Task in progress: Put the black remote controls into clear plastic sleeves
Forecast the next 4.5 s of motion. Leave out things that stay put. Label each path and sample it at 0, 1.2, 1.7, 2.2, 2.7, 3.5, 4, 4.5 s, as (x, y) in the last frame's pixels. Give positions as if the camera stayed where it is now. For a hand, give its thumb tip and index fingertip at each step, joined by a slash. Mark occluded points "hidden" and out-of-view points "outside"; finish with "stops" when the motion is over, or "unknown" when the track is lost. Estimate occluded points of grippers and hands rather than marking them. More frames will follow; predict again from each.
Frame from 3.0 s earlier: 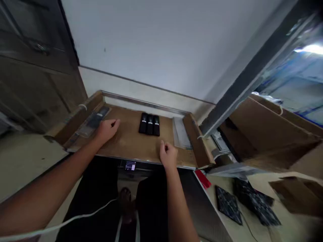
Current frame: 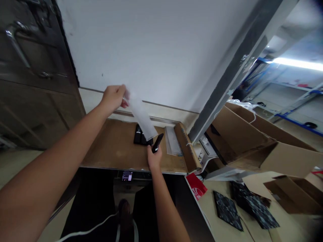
clear plastic sleeve: (141, 116) (116, 143) (116, 143) (116, 143) (116, 143) (128, 144) (131, 139) (133, 134)
black remote control: (157, 144) (156, 135) (153, 135) stops
left hand: (125, 89)/(129, 98) (111, 127)/(112, 125) (111, 127)/(112, 126) (111, 127)/(112, 126) (111, 127)/(112, 125) (124, 126)/(124, 123) (131, 114)/(121, 121) (127, 110)/(120, 119)
right hand: (150, 146)/(151, 147) (155, 137)/(158, 135) (149, 138)/(154, 134) (141, 144)/(151, 133) (155, 145)/(158, 139) (128, 146)/(128, 147) (135, 144)/(135, 146) (151, 140)/(150, 145)

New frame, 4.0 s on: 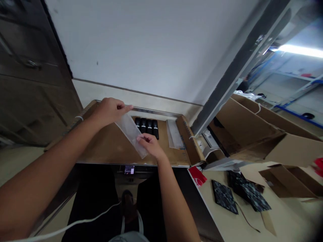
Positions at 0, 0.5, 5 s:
clear plastic sleeve: (133, 134) (135, 128) (131, 142)
left hand: (132, 107)/(121, 114) (127, 103)/(120, 112) unknown
right hand: (137, 138)/(137, 141) (154, 134)/(153, 140) (149, 149)/(147, 147)

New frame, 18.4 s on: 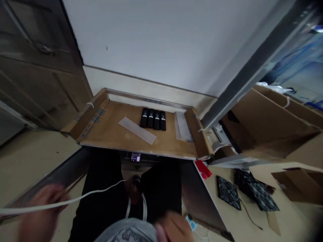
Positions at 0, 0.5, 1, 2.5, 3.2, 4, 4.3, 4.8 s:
clear plastic sleeve: (137, 130) (137, 130) (137, 130) (136, 129) (137, 130) (137, 130) (136, 129) (136, 121)
black remote control: (163, 120) (163, 120) (163, 120) (165, 129) (166, 134) (166, 135) (165, 134) (162, 137)
right hand: (135, 224)/(140, 231) (153, 166)/(154, 168) (162, 131)/(162, 126) (166, 131)/(167, 134) (168, 134)/(168, 139) (168, 135)/(169, 140) (168, 135)/(168, 140) (167, 138)/(167, 140)

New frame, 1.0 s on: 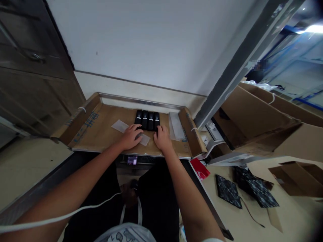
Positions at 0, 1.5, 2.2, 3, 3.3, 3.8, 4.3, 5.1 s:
clear plastic sleeve: (130, 132) (128, 133) (129, 133) (129, 133) (128, 132) (127, 123) stops
black remote control: (157, 122) (158, 131) (159, 136) (159, 136) (159, 136) (156, 139) stops
left hand: (140, 136)/(143, 133) (144, 143)/(140, 141) (147, 146)/(140, 145) (144, 145)/(143, 146) (142, 143)/(142, 144) (140, 135)/(140, 136) (138, 133)/(139, 133) (137, 132)/(138, 134)
right hand: (156, 133)/(156, 128) (159, 133)/(161, 136) (162, 136)/(163, 140) (162, 136)/(163, 141) (162, 137)/(163, 141) (161, 140)/(161, 142) (160, 141)/(160, 142) (158, 141)/(159, 143)

